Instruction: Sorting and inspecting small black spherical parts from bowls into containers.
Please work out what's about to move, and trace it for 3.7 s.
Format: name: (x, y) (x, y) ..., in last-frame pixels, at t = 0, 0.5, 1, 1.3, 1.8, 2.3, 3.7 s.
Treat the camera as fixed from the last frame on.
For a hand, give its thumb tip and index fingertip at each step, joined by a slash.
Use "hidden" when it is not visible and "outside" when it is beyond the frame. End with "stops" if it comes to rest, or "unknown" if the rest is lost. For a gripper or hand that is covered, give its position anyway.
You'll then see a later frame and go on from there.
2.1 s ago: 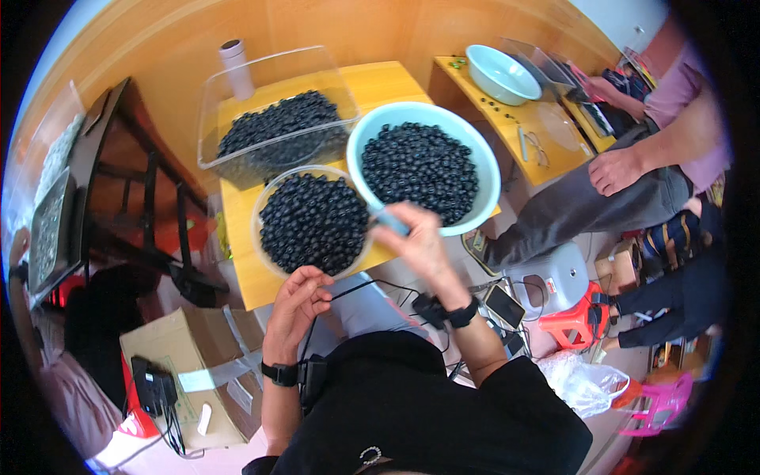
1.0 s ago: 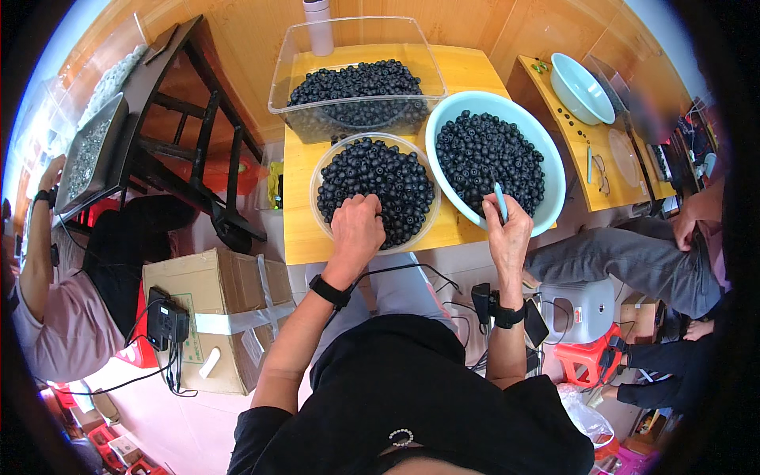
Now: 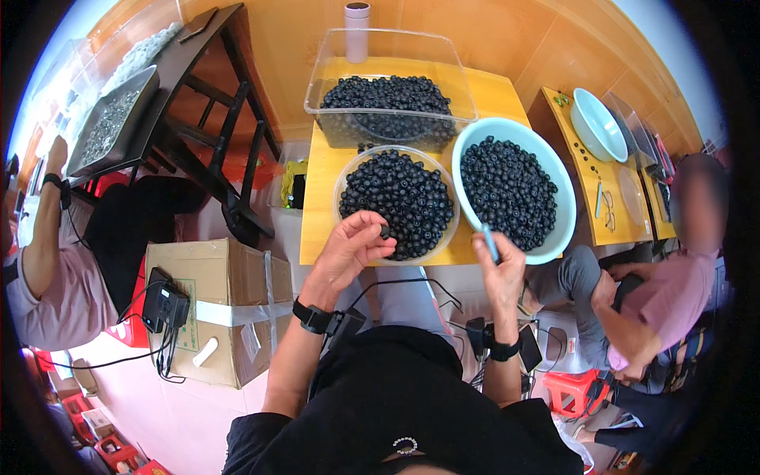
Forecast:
light blue craft knife: (489, 242) (417, 257) (414, 258) (428, 234) (418, 256) (418, 261) (472, 235)
small black bead: (385, 232) (394, 244) (393, 248) (394, 268) (399, 256) (399, 279) hidden
left hand: (376, 226)/(380, 221) (383, 244)/(389, 233) (381, 247)/(385, 239) (383, 261)/(387, 255) (389, 256)/(388, 247) (391, 277)/(388, 266) (380, 227)/(384, 218)
right hand: (477, 243)/(479, 238) (416, 264)/(420, 252) (414, 266)/(417, 251) (431, 240)/(435, 231) (403, 267)/(404, 249) (398, 275)/(398, 268) (467, 245)/(464, 235)

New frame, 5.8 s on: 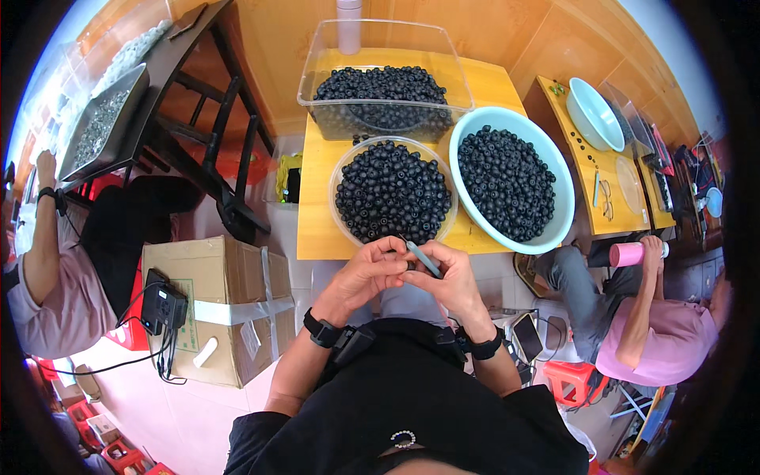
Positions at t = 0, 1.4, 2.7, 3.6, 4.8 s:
light blue craft knife: (423, 258) (450, 230) (437, 235) (429, 256) (489, 225)
small black bead: hidden (393, 216) (394, 241) (416, 261) hidden
left hand: (402, 264)/(403, 252) (388, 220)/(394, 208) (384, 241)/(386, 231) (405, 257)/(407, 247) (367, 205)/(362, 194)
right hand: (406, 274)/(405, 261) (452, 237)/(451, 226) (430, 240)/(431, 225) (414, 270)/(416, 253) (475, 228)/(473, 222)

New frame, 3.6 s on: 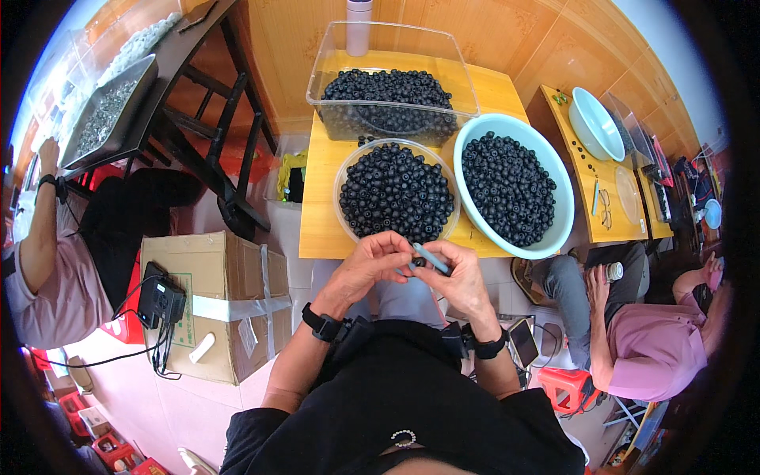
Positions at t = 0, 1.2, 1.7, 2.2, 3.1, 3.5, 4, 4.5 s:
light blue craft knife: (430, 258) (489, 229) (423, 247) (424, 252) (448, 224) (430, 250) (422, 252) (490, 203)
small black bead: hidden hidden (400, 233) (404, 239) (409, 265) (410, 255) (412, 278) hidden
left hand: (407, 259)/(409, 249) (369, 206)/(364, 195) (391, 234)/(397, 219) (393, 237)/(398, 226) (399, 258)/(404, 250) (402, 254)/(399, 243) (404, 275)/(403, 261) (385, 238)/(386, 231)
right hand: (415, 271)/(417, 254) (476, 231)/(474, 226) (420, 254)/(421, 239) (424, 262)/(428, 244) (445, 231)/(450, 220) (413, 266)/(414, 246) (410, 276)/(407, 268) (475, 217)/(479, 197)

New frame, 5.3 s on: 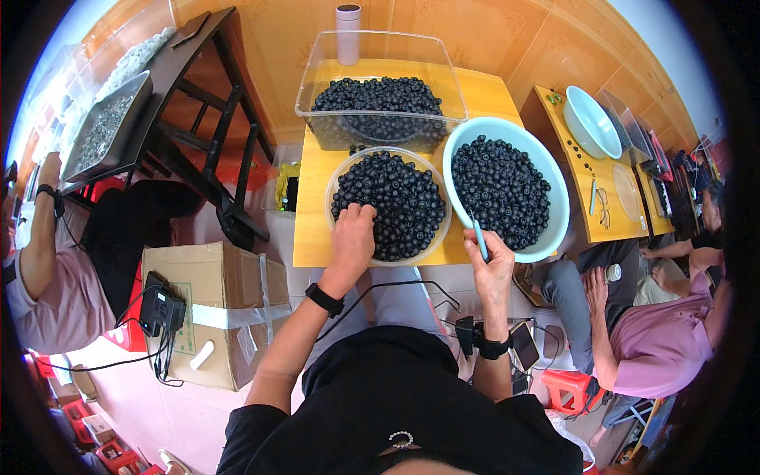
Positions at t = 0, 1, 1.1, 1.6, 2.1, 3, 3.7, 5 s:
light blue craft knife: (480, 239) (412, 257) (412, 257) (405, 250) (420, 236) (434, 256) (493, 227) (413, 257)
small black bead: hidden (391, 246) (391, 245) (384, 245) (371, 251) hidden hidden hidden
left hand: (368, 223)/(370, 213) (379, 246)/(384, 234) (378, 247)/(383, 236) (372, 245)/(374, 239) (360, 251)/(361, 244) (380, 266)/(378, 258) (392, 252)/(393, 239) (382, 243)/(386, 233)
right hand: (469, 243)/(469, 232) (411, 264)/(413, 248) (412, 264)/(413, 248) (409, 257)/(408, 242) (418, 241)/(419, 228) (419, 269)/(419, 254) (477, 234)/(477, 226) (412, 265)/(415, 250)

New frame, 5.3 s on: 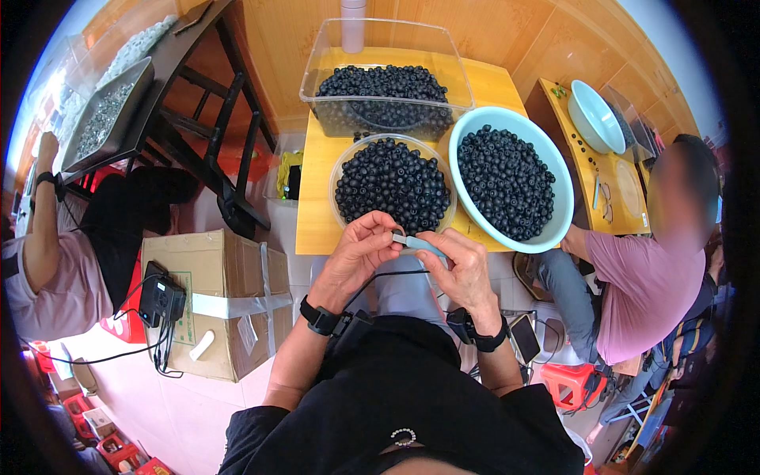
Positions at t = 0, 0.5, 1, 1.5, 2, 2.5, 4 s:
light blue craft knife: (420, 245) (433, 218) (421, 245) (419, 253) (528, 177) (516, 213) (420, 246)
small black bead: (398, 233) (395, 250) (404, 251) (408, 260) hidden hidden hidden
left hand: (387, 234)/(390, 224) (382, 243)/(386, 236) (394, 250)/(391, 240) (398, 260)/(396, 251) (381, 237)/(380, 233) (414, 243)/(414, 231) (390, 232)/(396, 220)
right hand: (420, 254)/(423, 238) (430, 233)/(432, 219) (408, 257)/(406, 240) (403, 270)/(402, 255) (502, 186)/(506, 169) (496, 218)/(495, 209) (417, 256)/(422, 236)

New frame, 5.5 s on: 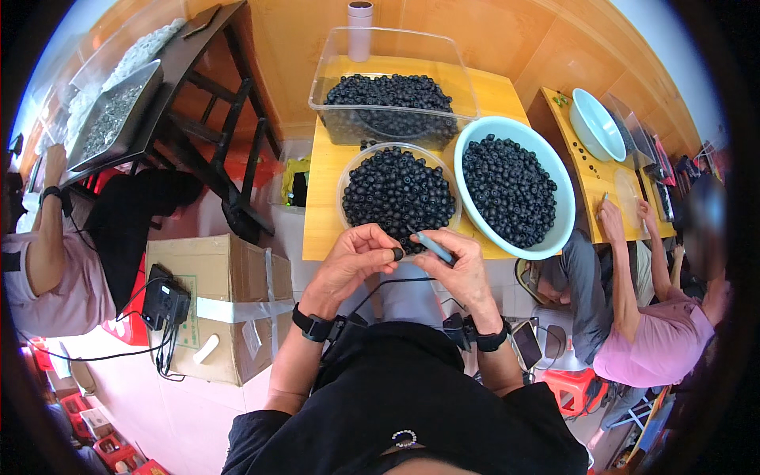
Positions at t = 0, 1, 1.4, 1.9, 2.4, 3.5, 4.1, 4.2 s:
light blue craft knife: (433, 247) (512, 215) (520, 212) (527, 216) (475, 222) (427, 251) (438, 248) (429, 249)
small black bead: hidden hidden hidden hidden (409, 233) (409, 246) (413, 254) hidden
left hand: (391, 254)/(388, 246) (395, 251)/(395, 245) (412, 234)/(416, 223) (417, 234)/(421, 225) (402, 234)/(406, 223) (396, 244)/(398, 240) (401, 253)/(400, 245) (405, 259)/(402, 250)
right hand: (416, 256)/(419, 239) (485, 229)/(490, 212) (502, 216)/(507, 200) (504, 217)/(503, 211) (478, 236)/(470, 225) (430, 257)/(429, 239) (418, 263)/(418, 242) (411, 265)/(411, 250)

